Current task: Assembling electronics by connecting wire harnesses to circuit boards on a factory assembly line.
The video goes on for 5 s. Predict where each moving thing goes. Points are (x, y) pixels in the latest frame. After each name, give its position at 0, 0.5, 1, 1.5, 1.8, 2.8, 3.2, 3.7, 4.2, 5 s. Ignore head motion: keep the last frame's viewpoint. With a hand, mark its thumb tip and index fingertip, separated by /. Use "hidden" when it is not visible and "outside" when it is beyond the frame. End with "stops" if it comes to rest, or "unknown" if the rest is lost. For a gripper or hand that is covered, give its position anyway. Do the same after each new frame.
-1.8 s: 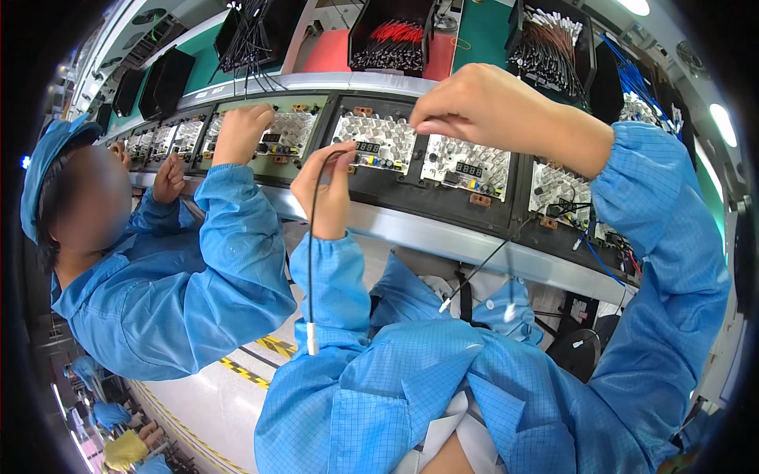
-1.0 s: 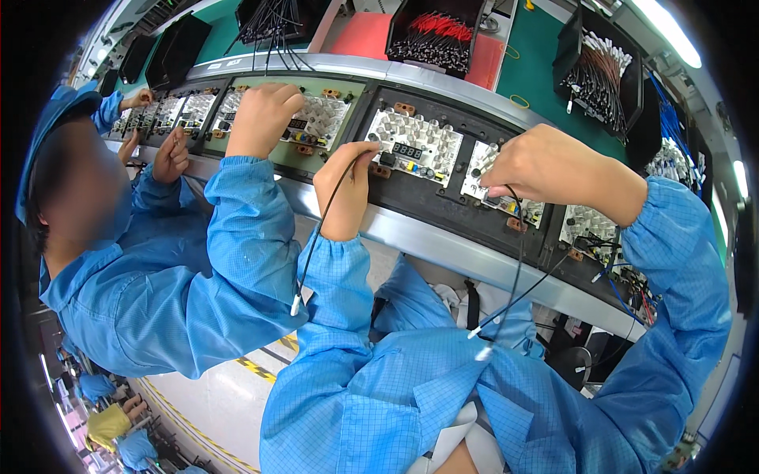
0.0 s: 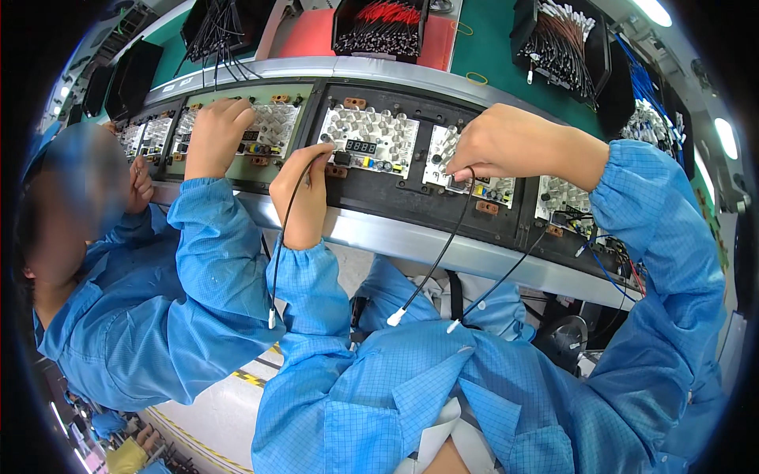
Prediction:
black wire with white terminal: (285, 225) (290, 226) (315, 272) stops
red wire with black sleeve: hidden hidden hidden hidden hidden (292, 137) (273, 148) (290, 165) (273, 154) (272, 159)
red wire with black sleeve: hidden hidden hidden hidden hidden (506, 73) (498, 88) (498, 103) (494, 123) (477, 131)
left hand: (324, 155)/(328, 147) (325, 165)/(326, 153) (268, 271)/(266, 255) (369, 19)/(375, 16) (358, 36)/(357, 38) (318, 143)/(319, 142) (320, 150)/(322, 144) (325, 153)/(324, 145) (321, 151)/(321, 146) (323, 155)/(323, 152)
right hand: (462, 180)/(464, 169) (456, 187)/(462, 177) (451, 125)/(432, 126) (396, 22)/(398, 21) (408, 32)/(410, 27) (498, 117)/(503, 113) (495, 138)/(499, 130) (480, 144)/(481, 138) (469, 161)/(470, 155) (465, 170)/(462, 161)

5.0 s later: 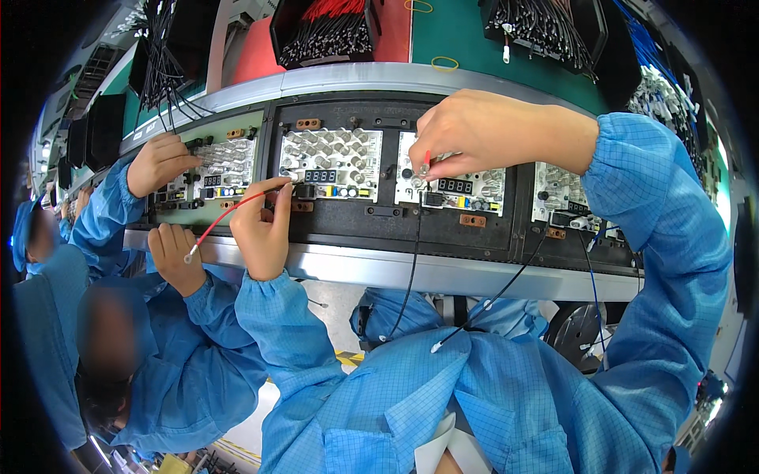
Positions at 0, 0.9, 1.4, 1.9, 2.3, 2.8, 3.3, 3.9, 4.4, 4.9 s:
red wire with black sleeve: (427, 160) (483, 189) stops
brown wire with white terminal: hidden hidden hidden hidden hidden (273, 347) (252, 226) (262, 217) (262, 224) (256, 217)
brown wire with white terminal: hidden hidden hidden hidden hidden (288, 292) (701, 376) (674, 411) (665, 401) (663, 401)
left hand: (286, 187)/(285, 183) (269, 212)/(265, 205) (286, 303)/(289, 299) (355, 279)/(369, 270) (387, 215)/(406, 157) (318, 266)/(320, 237) (294, 191)/(293, 188) (291, 190)/(297, 181) (287, 189)/(294, 181) (292, 182)/(295, 182)
right hand: (436, 182)/(432, 172) (468, 137)/(474, 119) (537, 1)/(551, 6) outside outside/(559, 20) (381, 249)/(387, 232) unknown

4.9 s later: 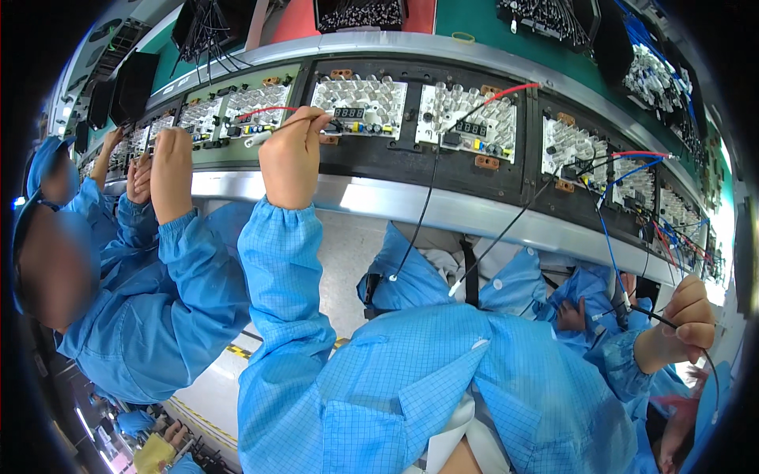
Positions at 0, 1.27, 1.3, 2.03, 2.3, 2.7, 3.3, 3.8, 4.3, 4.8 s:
brown wire with white terminal: (694, 344) (511, 152) (511, 151) (499, 165) (450, 171) (468, 197) stops
left hand: (322, 117)/(323, 119) (335, 119)/(332, 115) (335, 118)/(331, 114) (283, 176)/(280, 167) (269, 197)/(269, 189) (273, 192)/(275, 183) (321, 173)/(330, 162) (339, 164)/(347, 153) (333, 159)/(340, 149) (347, 108)/(352, 88)
right hand: (688, 360)/(675, 338) (481, 139)/(482, 129) (480, 138)/(481, 128) (487, 145)/(483, 139) (458, 161)/(469, 154) (643, 28)/(632, 16) unknown

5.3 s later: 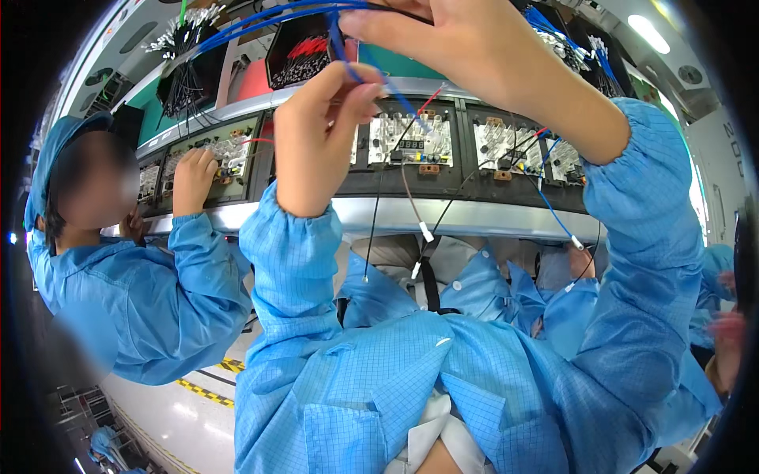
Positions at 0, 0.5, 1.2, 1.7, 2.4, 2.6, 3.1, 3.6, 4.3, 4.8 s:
forked double blue wire: (342, 50) (295, 181) (303, 154) (303, 151) (303, 150) (308, 148) (292, 154) (284, 164) (281, 160) (281, 172)
forked double blue wire: (273, 17) (583, 180) (504, 165) (499, 161) (496, 156) (482, 141) (449, 132) (437, 129) (409, 146) (378, 154)
left hand: (373, 93)/(374, 80) (299, 176)/(309, 157) (293, 168)/(302, 153) (290, 172)/(300, 154) (288, 171)/(299, 155) (292, 168)/(302, 153) (295, 164)/(297, 158) (287, 170)/(287, 162) (320, 179)/(318, 189) (319, 201)/(311, 232)
right hand: outside (603, 173)/(577, 149) (477, 156)/(473, 152) (482, 154)/(477, 150) (476, 151)/(468, 147) (458, 142)/(449, 138) (442, 140)/(432, 138) (439, 140)/(428, 136) (416, 149)/(406, 143) (572, 251)/(589, 222)

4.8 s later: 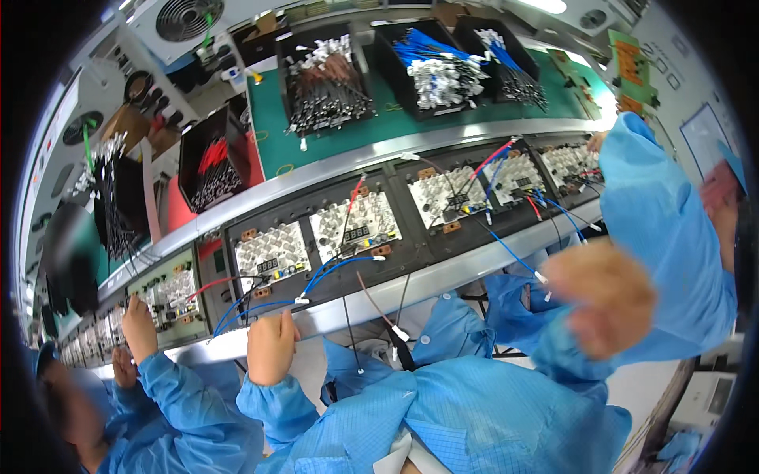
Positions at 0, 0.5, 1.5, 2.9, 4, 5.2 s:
single blue wire with white terminal: hidden hidden hidden (212, 312) (258, 268) (272, 314)
single blue wire with white terminal: hidden hidden hidden (473, 233) (497, 210) (410, 219)
left hand: (289, 311)/(293, 340) (305, 303)/(297, 329) (315, 315)/(317, 324) (269, 283)/(265, 280) (272, 268)/(270, 264) (286, 305)/(274, 269)
right hand: (547, 319)/(558, 289) (495, 39)/(497, 40) (526, 53)/(530, 56) (427, 250)/(427, 241) (436, 247)/(440, 236) (384, 230)/(383, 226)

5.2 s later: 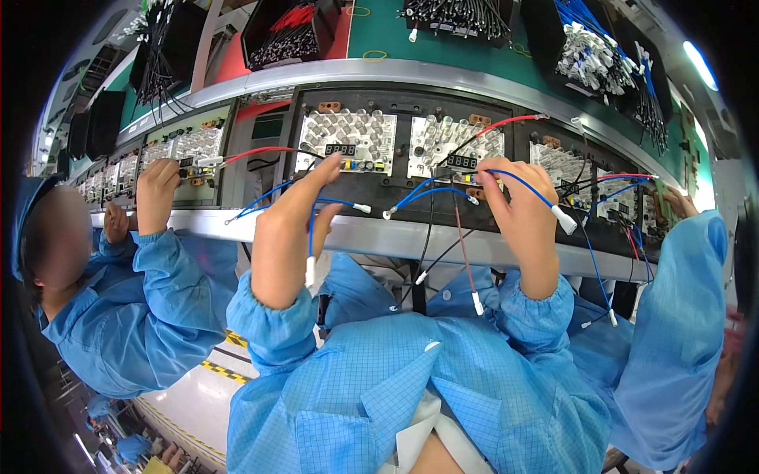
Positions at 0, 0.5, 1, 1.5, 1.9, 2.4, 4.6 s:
single blue wire with white terminal: (313, 216) (283, 222) (291, 215) stops
single blue wire with white terminal: (519, 179) (515, 176) (520, 172) (521, 178) (517, 187) (477, 230) (474, 223)
left hand: (333, 210)/(338, 162) (272, 228)/(288, 193) outside (387, 456)/outside (368, 445)/(379, 469) (218, 383)/(224, 395) (216, 198)/(208, 193)
right hand: (485, 176)/(486, 171) (485, 174)/(486, 167) (485, 170)/(486, 165) (490, 174)/(491, 165) (484, 174)/(486, 168) (492, 209)/(484, 189) outside

